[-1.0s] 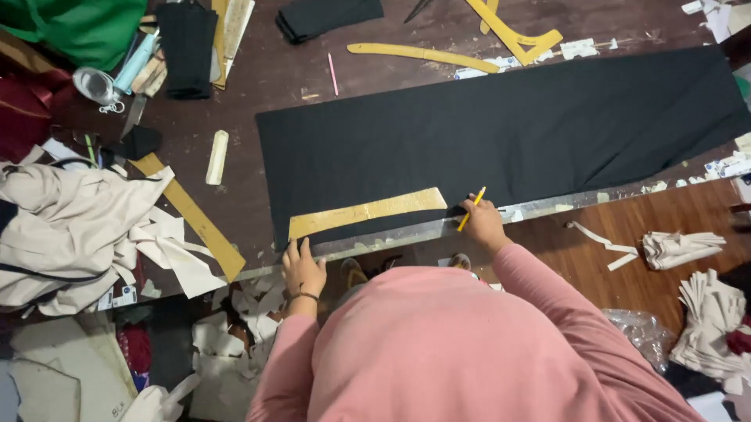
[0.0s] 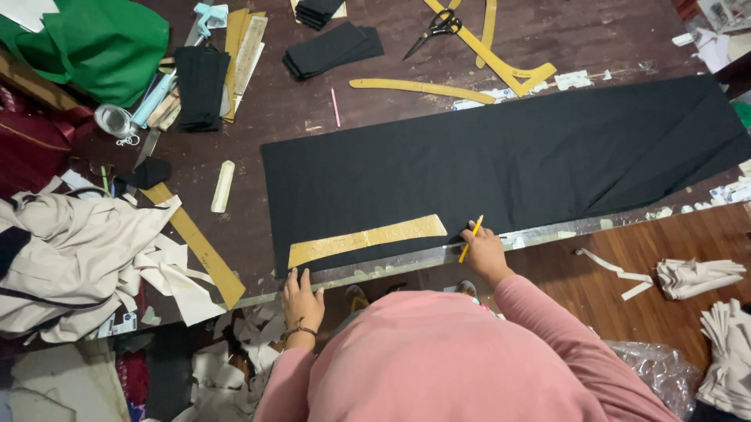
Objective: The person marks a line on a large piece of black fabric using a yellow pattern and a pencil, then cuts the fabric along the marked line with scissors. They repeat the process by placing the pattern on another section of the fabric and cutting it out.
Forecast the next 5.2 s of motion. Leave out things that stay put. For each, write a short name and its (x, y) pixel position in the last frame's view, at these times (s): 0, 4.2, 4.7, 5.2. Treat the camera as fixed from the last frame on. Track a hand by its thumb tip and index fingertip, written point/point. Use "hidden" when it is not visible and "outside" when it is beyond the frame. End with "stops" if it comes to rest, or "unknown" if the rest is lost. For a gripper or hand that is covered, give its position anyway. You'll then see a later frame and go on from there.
yellow pencil: (471, 239) (479, 241) (490, 233) (522, 228)
right hand: (465, 249)/(462, 235) (473, 251)/(471, 240) (478, 238)/(485, 235) (507, 234)/(513, 215)

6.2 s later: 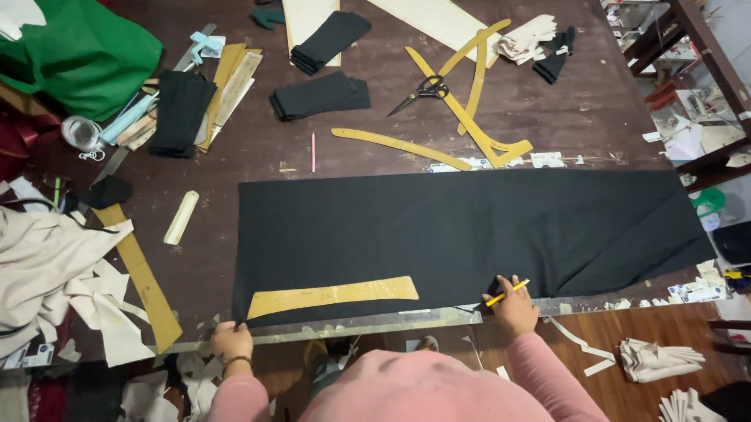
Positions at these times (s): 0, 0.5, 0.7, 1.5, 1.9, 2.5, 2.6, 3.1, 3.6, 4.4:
yellow pencil: (507, 293) (509, 290) (508, 291) (506, 288) (506, 289) (506, 288) (506, 289) (507, 288) (507, 288) (489, 279)
right hand: (482, 296)/(498, 278) (487, 296)/(501, 276) (487, 295)/(501, 276) (485, 294)/(499, 275) (486, 295)/(500, 277) (486, 295)/(499, 276) (485, 294)/(499, 276) (487, 294)/(500, 276) (489, 294)/(501, 274) (469, 285)/(478, 270)

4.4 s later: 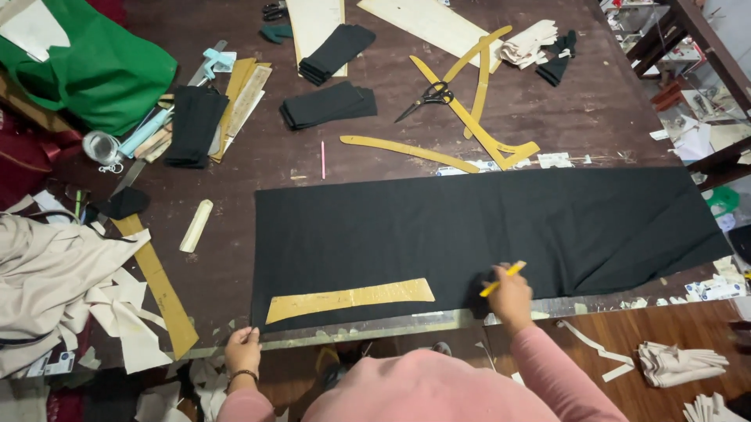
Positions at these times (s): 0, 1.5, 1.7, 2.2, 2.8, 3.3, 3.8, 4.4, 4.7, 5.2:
yellow pencil: (502, 279) (415, 315) (416, 318) (418, 318) (417, 320) (461, 304) (455, 296) (460, 295) (465, 294) (458, 294)
large black fabric piece: (481, 240) (460, 236) stops
right hand: (482, 286)/(491, 270) (407, 320)/(403, 305) (412, 325)/(405, 310) (413, 327)/(405, 309) (413, 328)/(405, 309) (441, 304)/(444, 299) (436, 304)/(446, 296) (437, 303)/(448, 296) (440, 297)/(450, 293) (439, 295)/(444, 283)

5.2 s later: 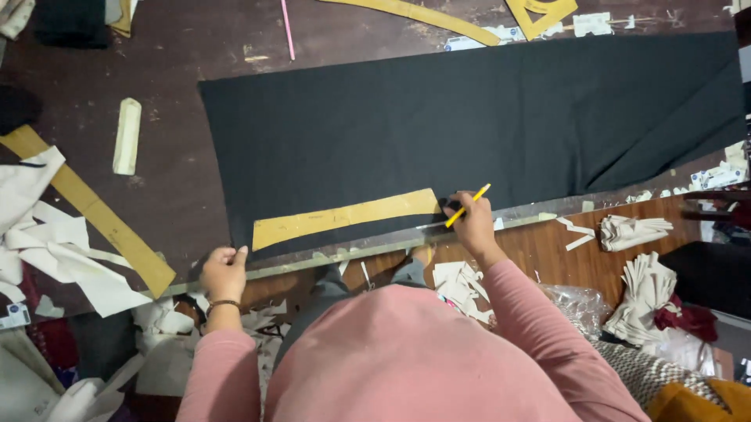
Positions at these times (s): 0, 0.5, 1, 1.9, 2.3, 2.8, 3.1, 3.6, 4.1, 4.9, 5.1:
yellow pencil: (468, 205) (449, 188) (531, 25) (549, 111) (572, 124) (502, 201) (499, 205) (504, 197) stops
yellow L-shaped ruler: (528, 15) (528, 15) outside (564, 44) (581, 88) (479, 145) (484, 145) (514, 145) (513, 144) (522, 145) (523, 143)
left hand: (244, 248)/(235, 251) (251, 248)/(242, 251) (297, 263)/(283, 260) (372, 235)/(370, 223) (349, 253)/(349, 233) (329, 272)/(327, 258) (378, 272)/(378, 254) (443, 241)/(453, 219) (444, 247)/(452, 218) (444, 241)/(457, 217) (444, 240)/(458, 217)
right hand: (447, 206)/(452, 193) (425, 189)/(431, 179) (515, 31)/(519, 18) (519, 115)/(535, 98) (536, 127)/(554, 116) (482, 211)/(485, 199) (488, 217)/(488, 206) (495, 204)/(490, 198) (496, 210)/(491, 197) stops

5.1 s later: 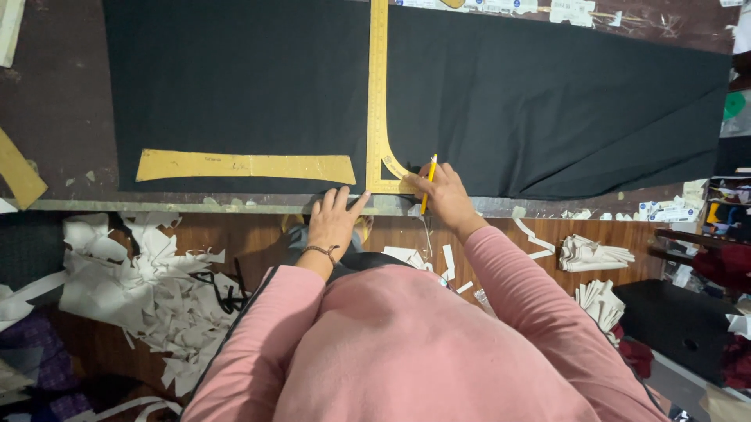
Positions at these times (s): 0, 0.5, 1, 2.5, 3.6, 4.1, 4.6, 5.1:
yellow pencil: (428, 184) (429, 185) (429, 185) (428, 186) (368, 166) (369, 157) (370, 42) (401, 57)
yellow L-shaped ruler: (377, 105) (376, 107) (376, 109) (379, 107) (381, 95) (381, 106) (380, 139) (388, 132)
left hand: (349, 216)/(367, 194) (350, 217)/(368, 195) (350, 217)/(367, 196) (360, 219)/(366, 197) (392, 214)/(386, 200) (394, 209)/(389, 192) (392, 216)/(386, 207) (381, 195)/(381, 194)
right hand: (415, 194)/(413, 185) (416, 194)/(414, 187) (416, 195)/(415, 187) (419, 195)/(413, 186) (356, 177)/(363, 175) (362, 169)/(365, 164) (361, 49)/(366, 51) (387, 66)/(391, 58)

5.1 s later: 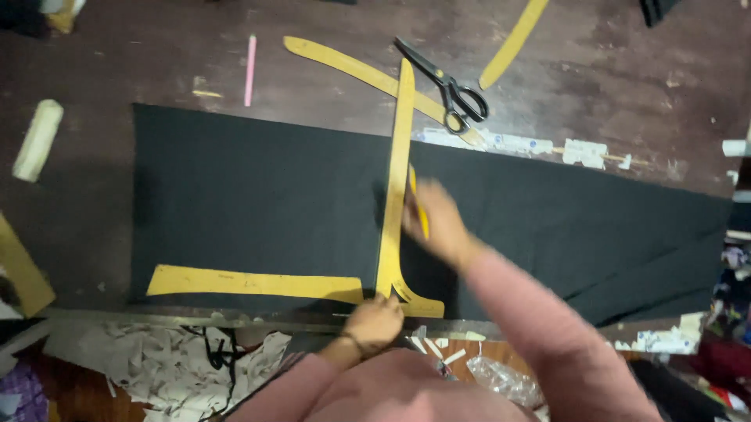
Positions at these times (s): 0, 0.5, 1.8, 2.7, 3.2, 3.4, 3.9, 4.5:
yellow pencil: (419, 202) (448, 302) (486, 215) stops
yellow collar pattern: (256, 284) (255, 289) (137, 129) stops
yellow L-shaped ruler: (394, 211) (398, 202) (494, 140) stops
black-handled scissors: (447, 86) (447, 86) (447, 80) (415, 345) (388, 355) (378, 354) (366, 332) (368, 329)
yellow curved ruler: (385, 82) (385, 82) (385, 82) (385, 82) (268, 127) (236, 155) stops
left hand: (387, 313)/(387, 306) (314, 294)/(321, 280) (290, 288)/(287, 262) (366, 239)/(382, 227) (304, 218)/(303, 201) (324, 293)/(335, 276) (345, 310)/(354, 278) (344, 309)/(353, 277)
right hand: (405, 211)/(409, 204) (445, 322)/(446, 308) (457, 119)/(471, 119) (396, 397)/(403, 395) (375, 398)/(380, 403) (367, 397)/(372, 401) (350, 372)/(360, 379) (347, 366)/(357, 380)

